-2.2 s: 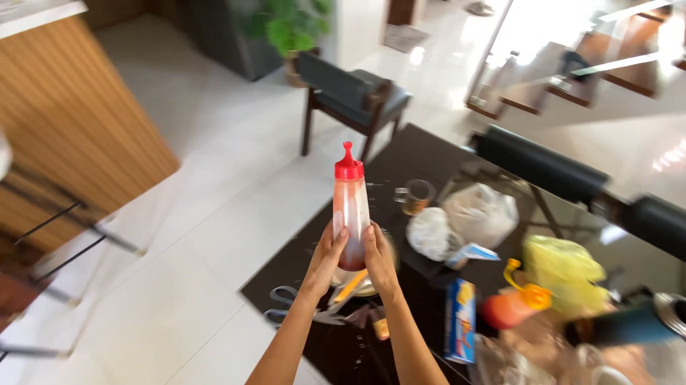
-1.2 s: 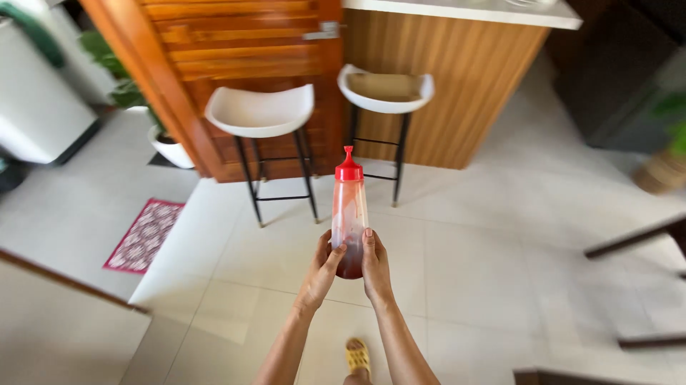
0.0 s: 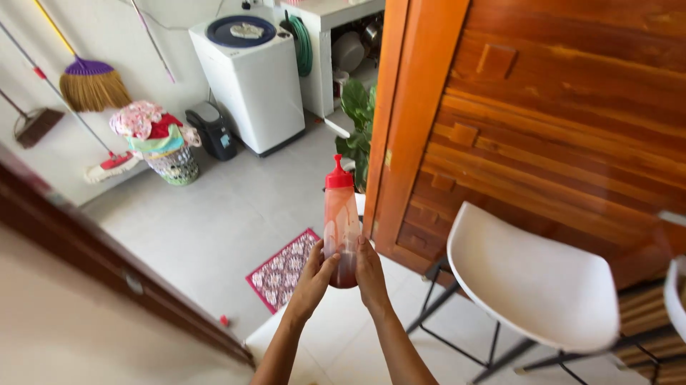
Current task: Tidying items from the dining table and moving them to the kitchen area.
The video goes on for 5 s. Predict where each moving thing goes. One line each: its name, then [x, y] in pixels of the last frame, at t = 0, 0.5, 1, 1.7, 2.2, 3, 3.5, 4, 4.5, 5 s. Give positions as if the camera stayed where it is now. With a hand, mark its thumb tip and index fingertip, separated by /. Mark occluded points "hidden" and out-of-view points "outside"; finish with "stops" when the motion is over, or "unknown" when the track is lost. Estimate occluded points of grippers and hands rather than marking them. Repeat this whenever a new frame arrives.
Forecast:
red-capped ketchup squeeze bottle: [342, 228] [294, 140] [298, 77] [307, 50] [337, 33] [381, 13] [404, 4] outside outside outside
left hand: [334, 256]/[328, 240] [288, 157]/[286, 151] [292, 84]/[290, 83] [302, 52]/[299, 50] [329, 27]/[330, 30] [372, 12]/[374, 10] outside/[399, 5] outside outside outside
right hand: [364, 237]/[345, 236] [310, 142]/[297, 150] [310, 78]/[302, 87] [318, 57]/[311, 59] [349, 37]/[342, 44] [389, 12]/[388, 15] [412, 2]/[410, 6] outside outside outside

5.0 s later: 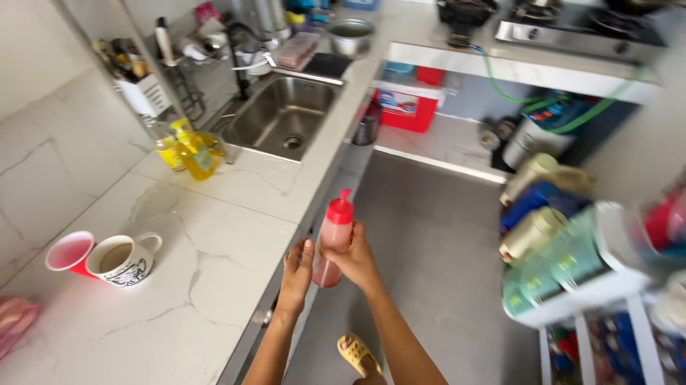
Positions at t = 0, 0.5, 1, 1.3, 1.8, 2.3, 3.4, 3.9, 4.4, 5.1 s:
red-capped ketchup squeeze bottle: [333, 242] [274, 164] [252, 156] [252, 168] [259, 169] [259, 169] hidden hidden hidden hidden
left hand: [307, 242]/[307, 238] [255, 173]/[263, 178] [238, 164]/[244, 171] [218, 168]/[222, 174] [125, 268]/[128, 262] outside unknown
right hand: [323, 247]/[343, 221] [265, 171]/[272, 151] [248, 165]/[249, 145] [260, 174]/[266, 168] [190, 205]/[190, 214] outside unknown

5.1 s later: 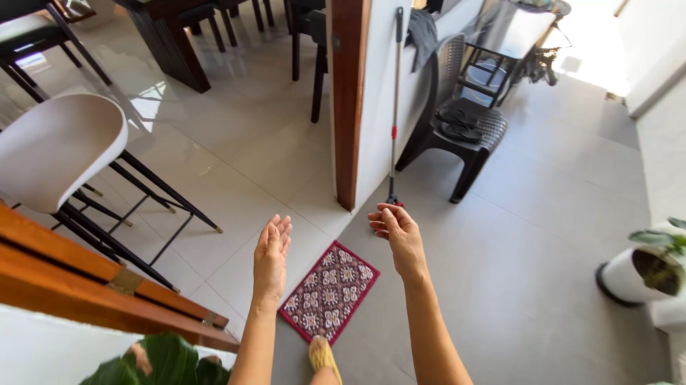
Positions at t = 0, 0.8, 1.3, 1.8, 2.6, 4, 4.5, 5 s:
left hand: [269, 227]/[279, 217] [244, 74]/[247, 78] [217, 12]/[229, 17] outside outside outside stops
right hand: [387, 209]/[378, 206] [307, 68]/[302, 71] outside/[269, 2] outside outside outside outside outside

